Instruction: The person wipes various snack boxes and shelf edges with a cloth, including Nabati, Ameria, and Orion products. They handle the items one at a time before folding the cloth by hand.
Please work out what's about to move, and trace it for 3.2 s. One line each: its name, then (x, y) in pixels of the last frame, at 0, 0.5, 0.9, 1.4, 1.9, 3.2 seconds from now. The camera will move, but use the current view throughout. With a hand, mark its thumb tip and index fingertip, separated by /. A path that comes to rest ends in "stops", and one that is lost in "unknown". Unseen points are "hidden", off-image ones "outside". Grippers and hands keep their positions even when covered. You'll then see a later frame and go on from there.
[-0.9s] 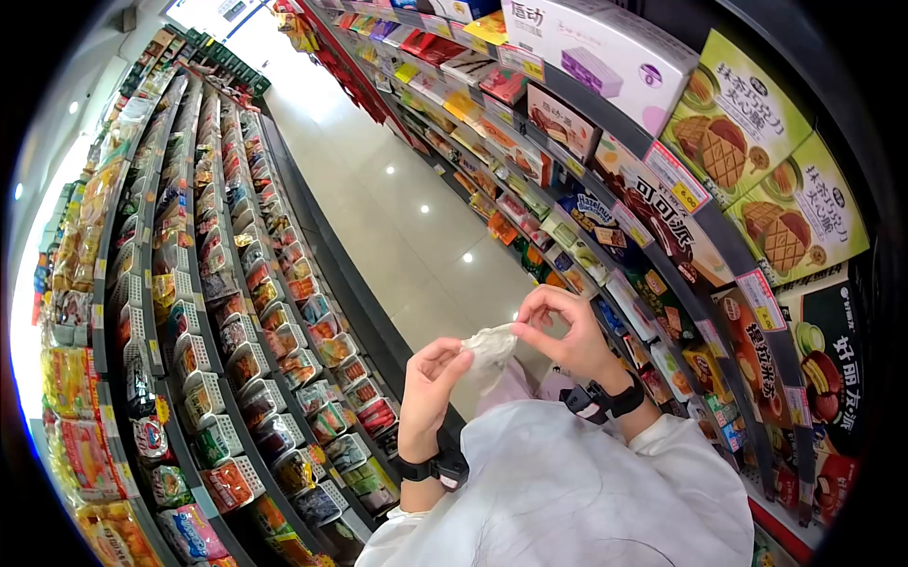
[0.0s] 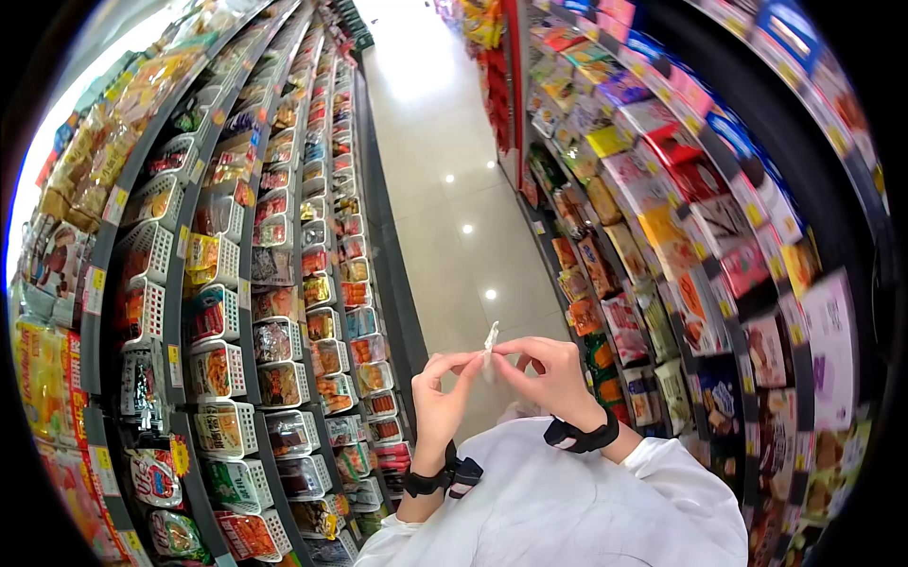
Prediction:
small white cloth: (490, 352) (398, 184) (340, 134) (341, 65) (375, 19) outside
left hand: (479, 363)/(478, 351) (393, 197)/(393, 192) (342, 142)/(334, 143) (337, 71)/(333, 67) (363, 28)/(361, 26) outside
right hand: (498, 362)/(499, 349) (403, 181)/(401, 177) (346, 133)/(342, 131) (348, 59)/(347, 62) (388, 14)/(387, 16) outside

